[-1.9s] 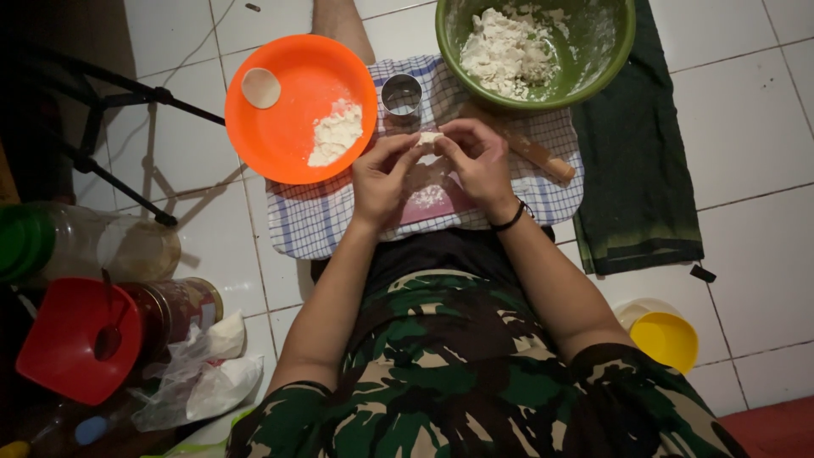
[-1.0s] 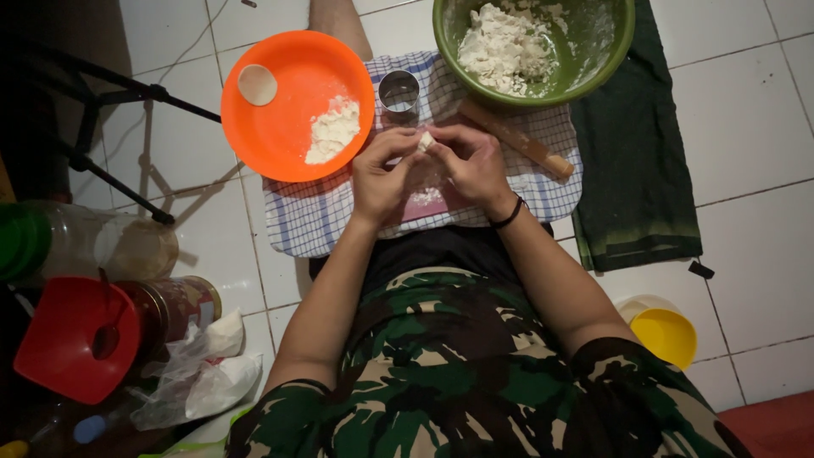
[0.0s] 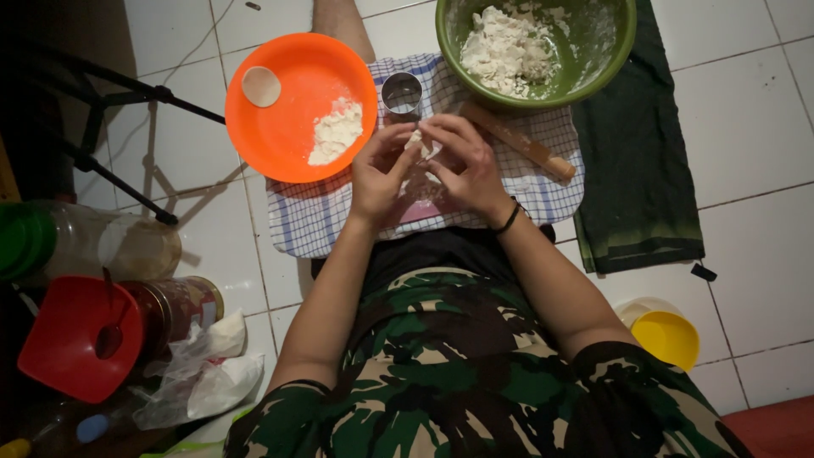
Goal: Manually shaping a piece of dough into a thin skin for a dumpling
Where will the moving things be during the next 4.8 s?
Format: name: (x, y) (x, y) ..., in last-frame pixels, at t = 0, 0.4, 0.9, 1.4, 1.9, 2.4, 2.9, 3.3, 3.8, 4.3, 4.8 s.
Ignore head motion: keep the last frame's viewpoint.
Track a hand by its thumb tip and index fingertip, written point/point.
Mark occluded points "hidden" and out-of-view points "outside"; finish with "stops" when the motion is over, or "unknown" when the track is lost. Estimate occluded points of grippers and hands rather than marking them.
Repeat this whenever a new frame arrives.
small piece of white dough: (415, 139) (415, 145) (417, 156) (432, 135) (426, 148) (413, 135) (423, 135) (423, 140) (424, 150) (416, 140) (426, 141)
left hand: (424, 147)/(413, 126) (422, 150)/(417, 132) (425, 156)/(415, 150) (439, 159)/(424, 125) (430, 157)/(424, 143) (420, 150)/(412, 123) (425, 151)/(419, 125) (423, 152)/(417, 128) (425, 156)/(420, 144) (413, 138)/(411, 132) (429, 154)/(419, 127)
right hand: (417, 163)/(419, 127) (417, 163)/(420, 130) (418, 159)/(421, 150) (439, 140)/(434, 122) (427, 151)/(429, 142) (424, 152)/(423, 119) (425, 151)/(428, 124) (426, 151)/(425, 127) (425, 159)/(425, 145) (418, 160)/(419, 131) (427, 153)/(429, 129)

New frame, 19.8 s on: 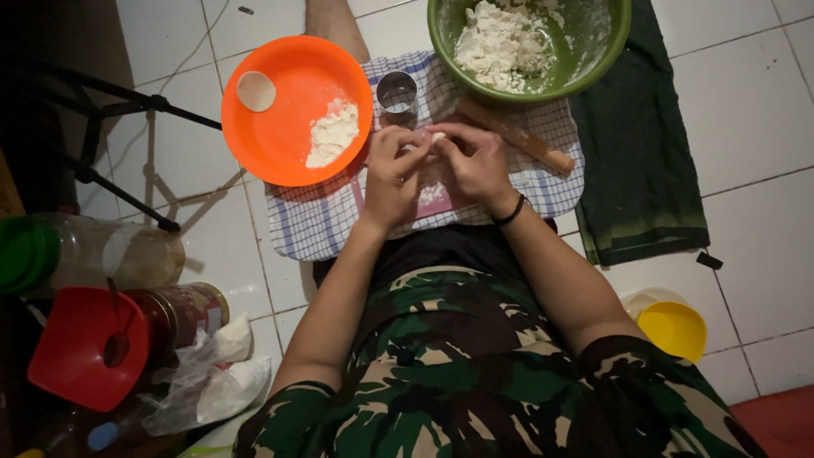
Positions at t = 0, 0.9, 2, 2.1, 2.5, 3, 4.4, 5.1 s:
left hand: (430, 152)/(437, 142) (411, 138)/(419, 128) (412, 135)/(420, 132) (397, 124)/(407, 115) (411, 129)/(419, 118) stops

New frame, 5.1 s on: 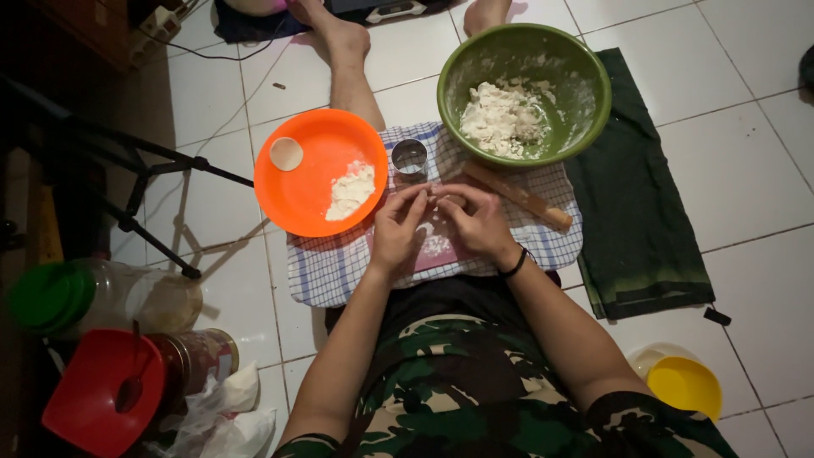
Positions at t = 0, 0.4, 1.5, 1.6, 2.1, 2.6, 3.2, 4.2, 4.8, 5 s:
left hand: (425, 194)/(429, 182) (424, 193)/(428, 182) (426, 194)/(425, 177) (430, 197)/(428, 180) (429, 197)/(429, 181) (447, 217)/(436, 190) (441, 209)/(433, 198) (438, 204)/(430, 192) (427, 194)/(424, 187) (436, 201)/(430, 189)

